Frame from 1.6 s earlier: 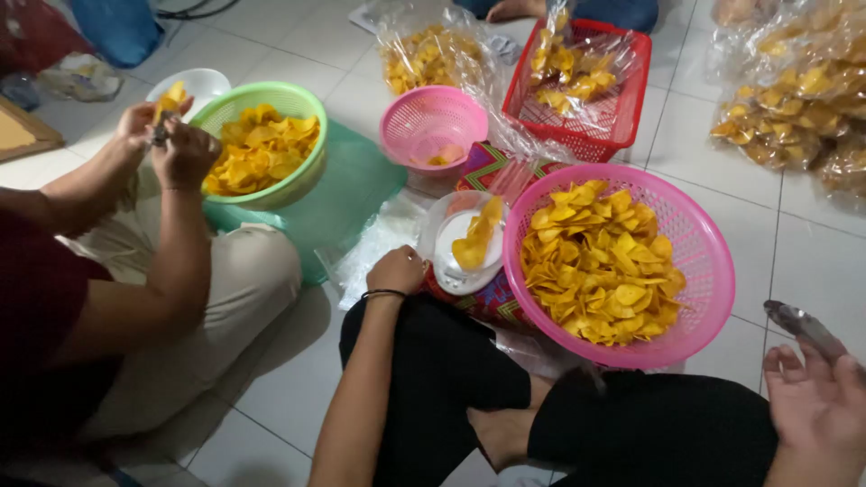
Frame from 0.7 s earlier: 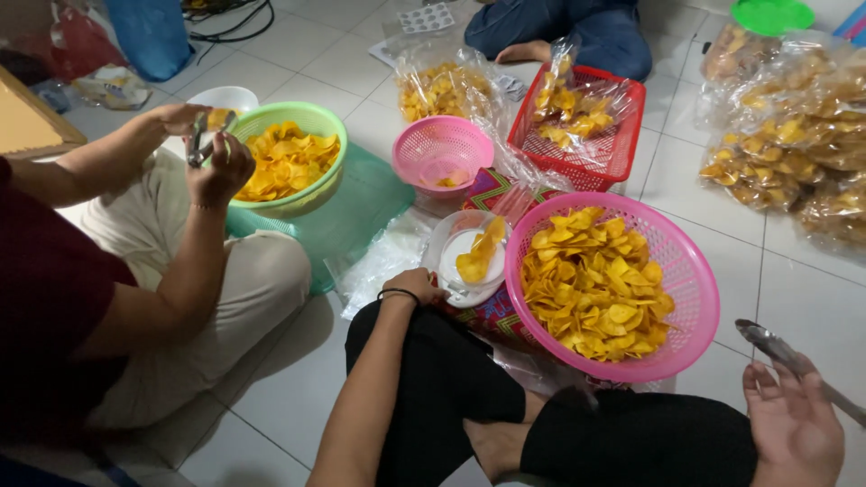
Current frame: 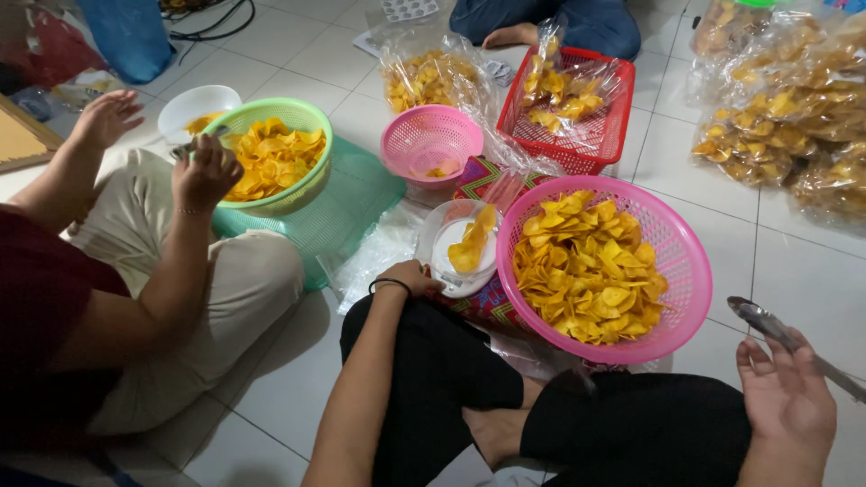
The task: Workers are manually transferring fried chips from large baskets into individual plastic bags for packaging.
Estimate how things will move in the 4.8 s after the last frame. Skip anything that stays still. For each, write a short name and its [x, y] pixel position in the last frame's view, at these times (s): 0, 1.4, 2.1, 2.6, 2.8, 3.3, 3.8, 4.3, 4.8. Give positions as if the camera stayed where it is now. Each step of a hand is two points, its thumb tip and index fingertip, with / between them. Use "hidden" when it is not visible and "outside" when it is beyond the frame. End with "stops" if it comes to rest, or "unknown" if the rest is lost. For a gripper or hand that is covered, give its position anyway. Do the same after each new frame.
metal tongs: [798, 346] [810, 353] [643, 252] [811, 198] [793, 227] [776, 212] [756, 261] [720, 264] [720, 263]
small clear bag of chips: [471, 242] [476, 223] [499, 199] [573, 232] [583, 231] [593, 229] [583, 216] [576, 242] [556, 244]
single yellow chip: hidden hidden hidden [724, 179] [700, 210] hidden hidden hidden hidden
left hand: [441, 287]/[421, 285] [483, 241]/[453, 216] [523, 232]/[502, 208] [560, 265]/[542, 241] [562, 267]/[552, 234] [560, 273]/[552, 236] [564, 252]/[564, 231] [572, 280]/[563, 242] [561, 282]/[555, 252]
right hand: [804, 350]/[792, 331] [805, 355]/[822, 344] [612, 261]/[620, 248] [864, 226]/[845, 192] [850, 261]/[835, 218] [758, 216]/[770, 195] [737, 258]/[742, 252] [702, 264]/[707, 257] [697, 265]/[704, 255]

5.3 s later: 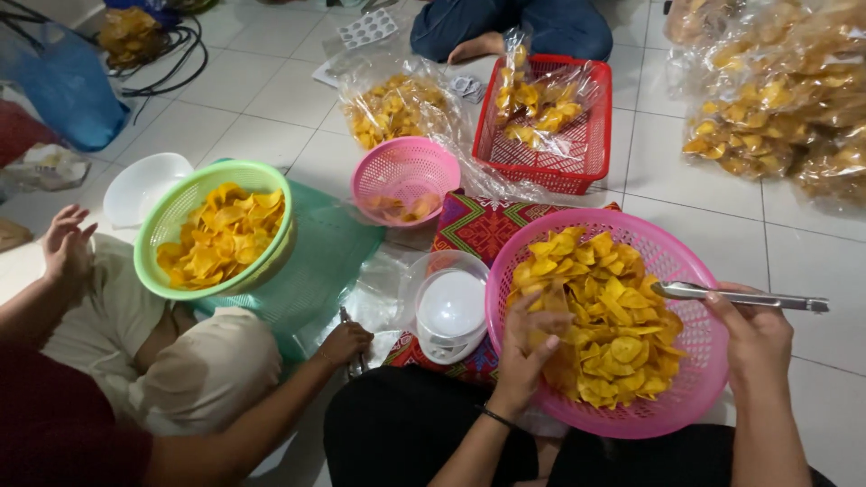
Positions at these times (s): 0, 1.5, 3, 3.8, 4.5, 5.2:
metal tongs: [741, 298] [749, 297] [676, 464] outside outside outside
small clear bag of chips: [548, 322] [404, 185] [428, 204] stops
left hand: [557, 340]/[539, 294] [378, 148]/[377, 152] outside/[580, 368] outside/[563, 463] [537, 427]/[528, 409] [563, 446]/[551, 434]
right hand: [715, 300]/[724, 286] [721, 300]/[729, 285] outside/[639, 410] outside outside outside

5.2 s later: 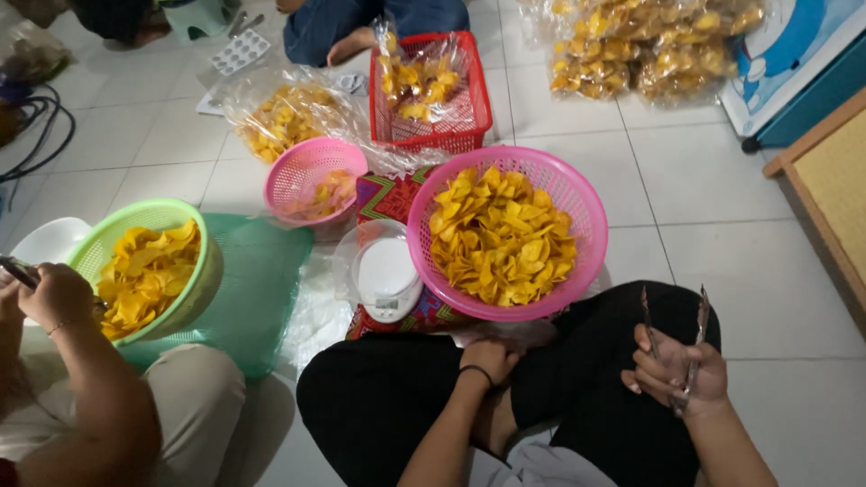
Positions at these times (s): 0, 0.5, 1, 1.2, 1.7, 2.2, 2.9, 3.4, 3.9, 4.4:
metal tongs: [675, 352] [676, 354] [548, 364] [542, 359] [556, 355] [558, 353] [554, 347] [584, 382] [594, 373] [682, 341]
empty clear plastic bag: hidden hidden hidden hidden [516, 357] [516, 372] [516, 398] [510, 387] [546, 387] [578, 302]
left hand: [516, 355]/[506, 352] [527, 359]/[512, 357] [521, 363]/[507, 367] [521, 369]/[507, 371] [515, 387]/[511, 388] [502, 381]/[500, 390] [519, 439]/[517, 446] [486, 411]/[494, 418] [511, 429]/[519, 436] [478, 346]/[474, 318]
right hand: [692, 351]/[650, 344] [693, 356]/[649, 349] [539, 383]/[543, 371] [517, 371]/[531, 373] [526, 370]/[535, 371] [523, 369]/[540, 362] [531, 358]/[528, 345] [555, 390]/[553, 361] [569, 376]/[556, 355] [656, 337]/[673, 332]

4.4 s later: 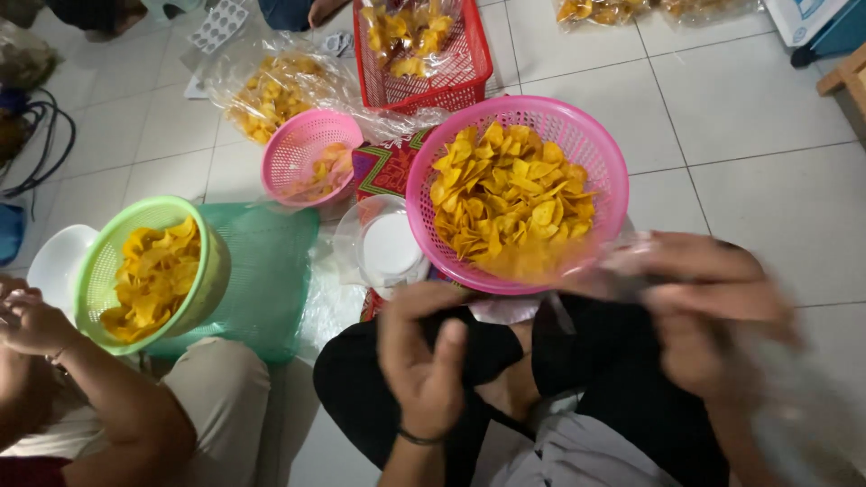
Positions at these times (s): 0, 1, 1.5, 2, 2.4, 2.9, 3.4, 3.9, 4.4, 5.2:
metal tongs: [690, 304] [590, 322] [624, 373] [647, 318] [635, 331] [617, 330] [582, 372] [592, 365] [607, 356] [621, 327]
empty clear plastic bag: [568, 268] [541, 275] [528, 266] [568, 270] [582, 299] [556, 300] [534, 262] [550, 278] [536, 264] [540, 243]
left hand: [459, 327]/[454, 297] [543, 327]/[546, 307] [519, 309]/[512, 279] [565, 347]/[562, 313] [588, 378]/[578, 337] [498, 303]/[499, 296] [483, 301]/[477, 269] [502, 308]/[509, 274] [511, 307]/[514, 285] [533, 323]/[530, 290]
right hand: [659, 301]/[679, 294] [583, 343]/[584, 323] [607, 417]/[581, 341] [605, 338]/[603, 324] [593, 349]/[598, 327] [592, 348]/[578, 322] [565, 389]/[548, 379] [579, 378]/[556, 369] [590, 379]/[572, 367] [612, 359]/[593, 343]

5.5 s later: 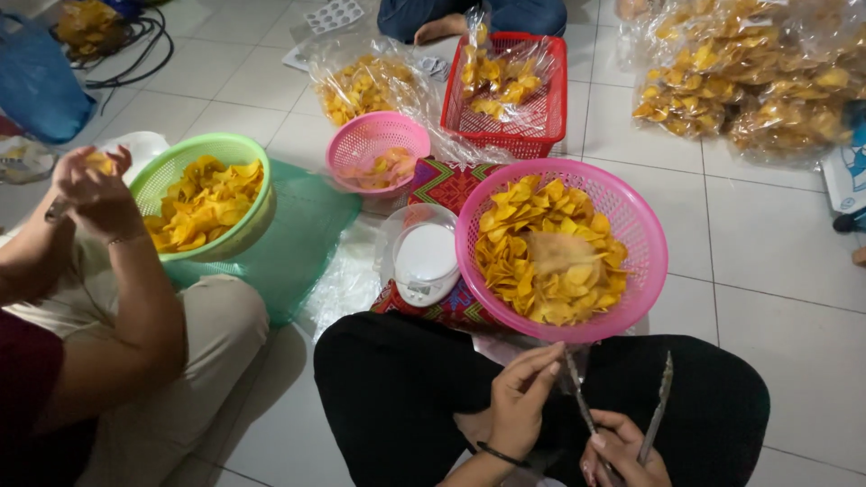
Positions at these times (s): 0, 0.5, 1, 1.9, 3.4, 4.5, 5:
metal tongs: [620, 417] [606, 415] [609, 419] [633, 409] [665, 386] hidden hidden
empty clear plastic bag: [566, 298] [550, 322] [549, 331] [542, 314] [592, 342] [520, 364] [521, 361]
left hand: [554, 371]/[563, 354] [536, 358]/[525, 361] [549, 367]/[559, 340] [530, 345]/[542, 325] [576, 433]/[594, 406] [537, 371]/[541, 353] [536, 367]/[544, 358]
right hand: [602, 442]/[587, 419] [592, 450]/[580, 428] [595, 447]/[583, 423] [614, 447]/[603, 415] [634, 421]/[634, 382] unknown

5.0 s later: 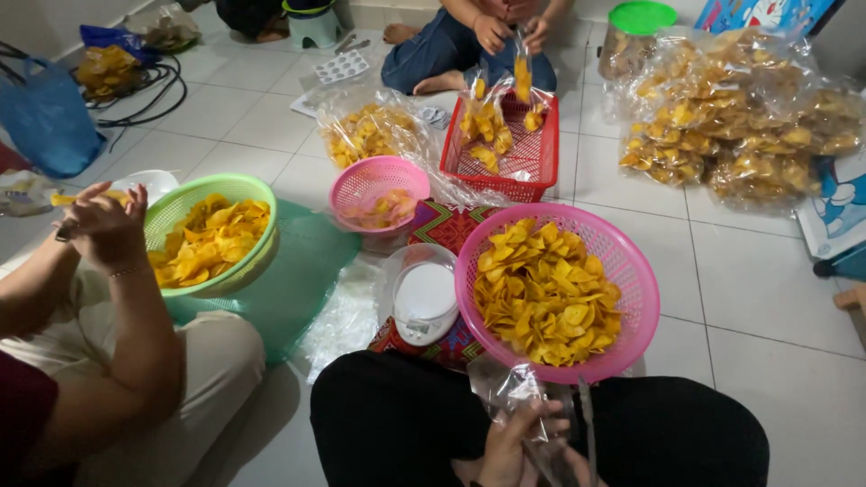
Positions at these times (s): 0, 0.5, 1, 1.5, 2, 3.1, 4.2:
metal tongs: hidden [554, 434] [551, 433] [557, 434] [563, 432] [569, 279] [575, 281]
empty clear plastic bag: [517, 399] [500, 390] [490, 385] [506, 394] [482, 361] [468, 285] [447, 284]
left hand: [531, 405]/[540, 397] [507, 390]/[510, 381] [501, 391]/[502, 378] [529, 416]/[527, 399] [491, 361]/[485, 346] [462, 268]/[459, 261] [442, 269]/[441, 267]

